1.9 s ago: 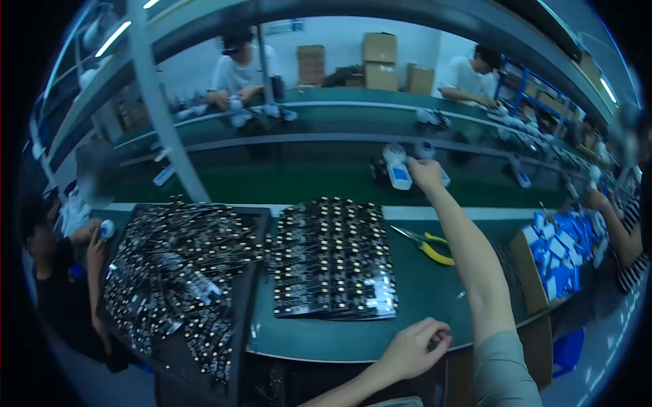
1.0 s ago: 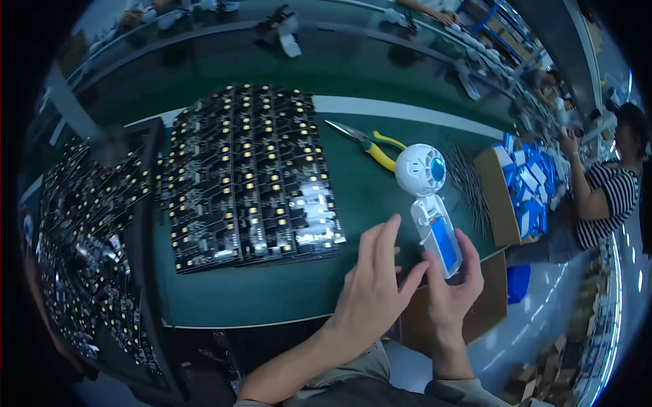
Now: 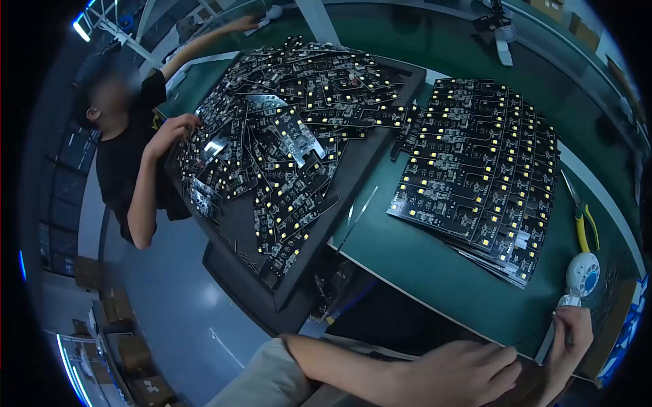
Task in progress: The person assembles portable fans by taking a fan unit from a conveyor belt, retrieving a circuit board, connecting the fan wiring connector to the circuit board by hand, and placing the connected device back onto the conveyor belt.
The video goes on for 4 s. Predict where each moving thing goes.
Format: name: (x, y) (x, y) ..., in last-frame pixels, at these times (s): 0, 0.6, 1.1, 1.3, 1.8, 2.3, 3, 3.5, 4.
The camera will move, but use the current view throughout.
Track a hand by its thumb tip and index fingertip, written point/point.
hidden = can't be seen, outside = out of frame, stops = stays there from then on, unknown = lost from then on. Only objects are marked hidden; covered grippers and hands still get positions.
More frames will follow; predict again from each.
white portable fan with blue battery: (577, 290) (591, 296) (593, 293) (586, 304) (583, 306) (587, 306) (581, 315) (639, 202) (538, 54)
white portable fan with blue battery: hidden (640, 184) (640, 184) (640, 184) (640, 184) (640, 184) (640, 184) (640, 184) (575, 83)
small black circuit board: hidden (362, 118) (439, 306) (509, 321) (523, 311) (533, 317) (530, 316) (627, 205) (410, 3)
left hand: (493, 376)/(511, 359) (355, 133)/(370, 95) (511, 320)/(524, 283) (538, 324)/(550, 296) (548, 317)/(560, 302) (541, 321)/(567, 305) (541, 322)/(559, 300) (542, 349)/(567, 296) (532, 346)/(559, 308)
right hand: (560, 320)/(561, 317) (560, 315)/(563, 313) (562, 310)/(567, 308) (561, 318)/(565, 315) (552, 321)/(562, 318) (557, 323)/(567, 317) (541, 336)/(587, 317) (623, 194)/(625, 181) (565, 97)/(587, 100)

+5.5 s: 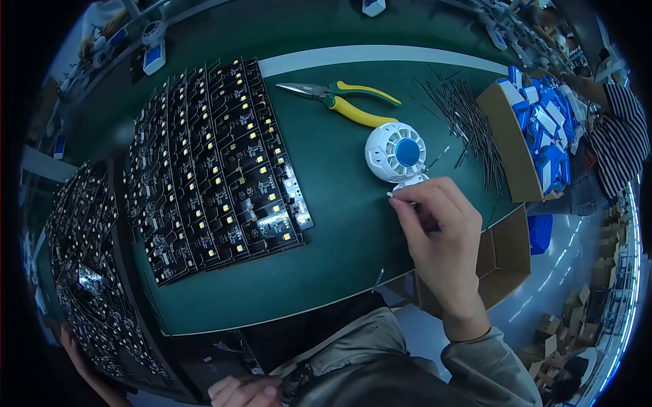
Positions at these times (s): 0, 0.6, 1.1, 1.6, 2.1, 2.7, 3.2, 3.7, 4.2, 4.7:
white portable fan with blue battery: (402, 173) (405, 172) (410, 172) (410, 171) (409, 170) (399, 186) (403, 201) (404, 195) (407, 194) (401, 201)
small black circuit board: hidden hidden hidden hidden (50, 231) (316, 274) (360, 239) (384, 231) stops
left hand: (249, 376)/(251, 367) (120, 346)/(109, 332) (82, 263)/(70, 240) (80, 211)/(67, 217) (54, 231)/(54, 234) (340, 290)/(332, 233) (367, 239)/(368, 219) (386, 233)/(390, 212) (382, 229)/(390, 201) (372, 249)/(395, 203)
right hand: (398, 202)/(402, 198) (398, 212)/(399, 205) (399, 202)/(404, 202) (401, 204)/(406, 203) (402, 206)/(406, 205) (404, 206)/(402, 195) (407, 226)/(407, 219) (407, 226)/(409, 219) (405, 225)/(409, 217) (407, 233)/(413, 221)

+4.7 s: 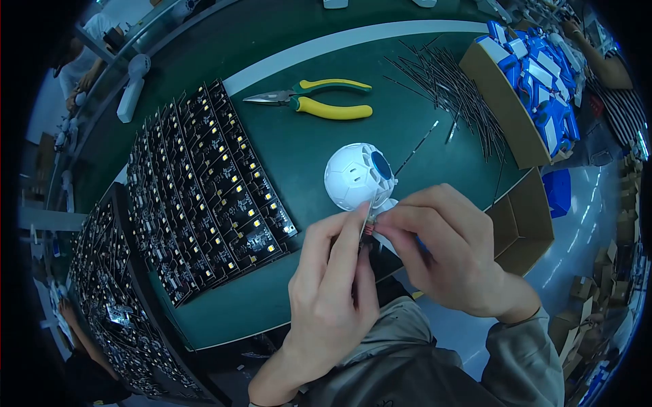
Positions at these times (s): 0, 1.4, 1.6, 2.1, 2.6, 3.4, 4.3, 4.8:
white portable fan with blue battery: (372, 196) (377, 196) (378, 198) (378, 198) (377, 198) (372, 196) (87, 166) (87, 166)
white portable fan with blue battery: (335, 3) (335, 3) (335, 3) (335, 3) (335, 3) (335, 3) (141, 53) (410, 190)
small black circuit board: (365, 234) (351, 234) (351, 237) (360, 234) (368, 230) (376, 252) (124, 106) (124, 106)
left hand: (354, 249)/(364, 200) (345, 248)/(351, 207) (347, 246)/(344, 212) (353, 244)/(351, 207) (347, 247)/(356, 207) (181, 243)/(136, 175) (127, 102)/(101, 107) (355, 214)/(358, 177)
right hand: (389, 228)/(388, 217) (366, 239)/(376, 220) (378, 237)/(381, 218) (383, 232)/(380, 221) (382, 231)/(384, 217) (395, 250)/(404, 153) (133, 60)/(175, 57) (411, 190)/(395, 190)

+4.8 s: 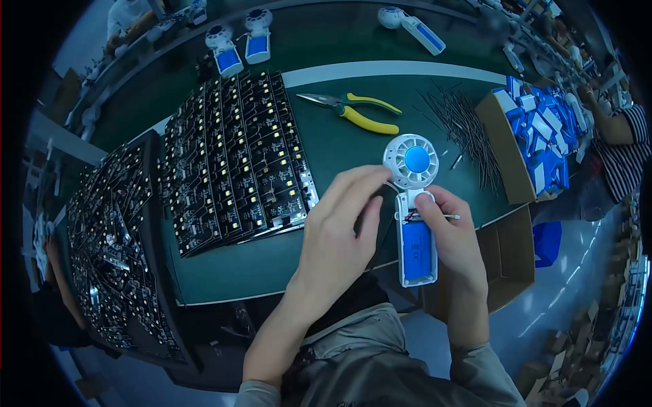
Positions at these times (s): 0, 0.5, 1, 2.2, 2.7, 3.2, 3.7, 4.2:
white portable fan with blue battery: (414, 203) (403, 194) (404, 174) (391, 173) (407, 184) (412, 189) (411, 188) (416, 191)
small black circuit board: hidden hidden hidden (145, 232) (368, 220) (360, 225) (371, 219) (373, 217)
left hand: (376, 200)/(386, 170) (379, 208)/(377, 196) (353, 281)/(346, 256) (130, 232)/(133, 208) (376, 221)/(373, 193) (376, 223)/(378, 197) (367, 235)/(376, 196) (372, 233)/(382, 193)
right hand: (419, 193)/(406, 193) (400, 224)/(404, 200) (393, 202)/(385, 194) (379, 191)/(377, 186) (397, 206)/(400, 200) (398, 213)/(401, 206) (399, 216)/(402, 206) (404, 209)/(409, 203)

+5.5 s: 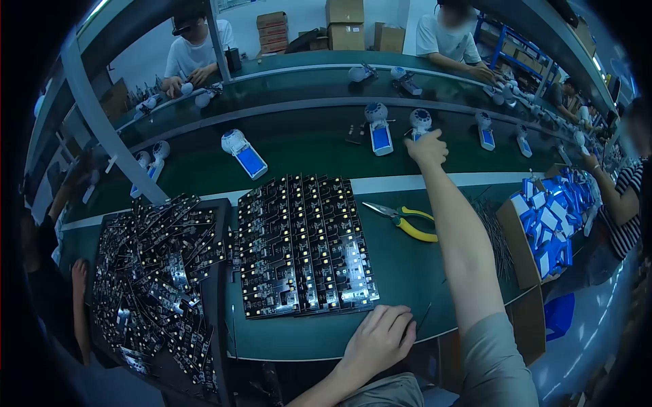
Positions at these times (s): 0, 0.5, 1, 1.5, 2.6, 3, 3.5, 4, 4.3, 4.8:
white portable fan with blue battery: (421, 127) (440, 252) (443, 277) (437, 270) (432, 272) (425, 273) (425, 291) (438, 287) stops
small black circuit board: hidden hidden hidden hidden hidden (132, 306) (399, 342) (409, 319) (409, 318) (422, 307)
left hand: (412, 326)/(411, 316) (416, 323)/(421, 310) (417, 304)/(423, 294) (418, 297)/(418, 284) (162, 309)/(169, 284) (146, 312)/(132, 273) (404, 344)/(404, 325) (412, 323)/(415, 307) (410, 322)/(415, 302) (409, 323)/(419, 301)
right hand: (417, 139)/(443, 130) (444, 287)/(457, 264) (443, 313)/(453, 290) (427, 295)/(427, 286) (434, 289)/(434, 286) (423, 293)/(423, 288) (425, 311)/(427, 303) (428, 314)/(429, 305) (426, 316)/(426, 307) (434, 308)/(434, 304)

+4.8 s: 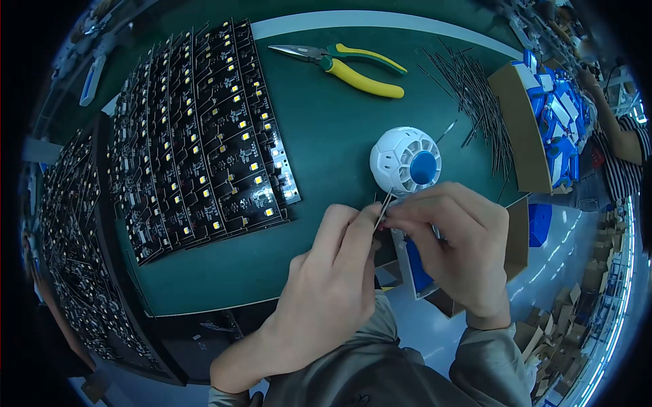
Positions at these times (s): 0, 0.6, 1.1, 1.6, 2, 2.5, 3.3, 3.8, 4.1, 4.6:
white portable fan with blue battery: (407, 189) (398, 203) outside outside stops
white portable fan with blue battery: outside outside outside outside outside (423, 170) (450, 155) (441, 147) (415, 160) (397, 189)
small black circuit board: (381, 216) (383, 238) outside (154, 0) (105, 25) hidden hidden hidden hidden hidden
left hand: (359, 245)/(374, 208) (372, 238)/(376, 191) (396, 264)/(384, 235) (395, 285)/(390, 244) (390, 273)/(394, 256) (382, 233)/(387, 205) (406, 194)/(406, 179) (395, 187)/(397, 171) (393, 192)/(394, 178) (366, 267)/(359, 235)
right hand: (402, 221)/(403, 214) (394, 260)/(447, 192) outside (153, 21)/outside (179, 3)/outside (423, 235)/(455, 190) (421, 209)/(430, 179) (421, 190)/(423, 181) (413, 198)/(420, 189) (413, 220)/(413, 216)

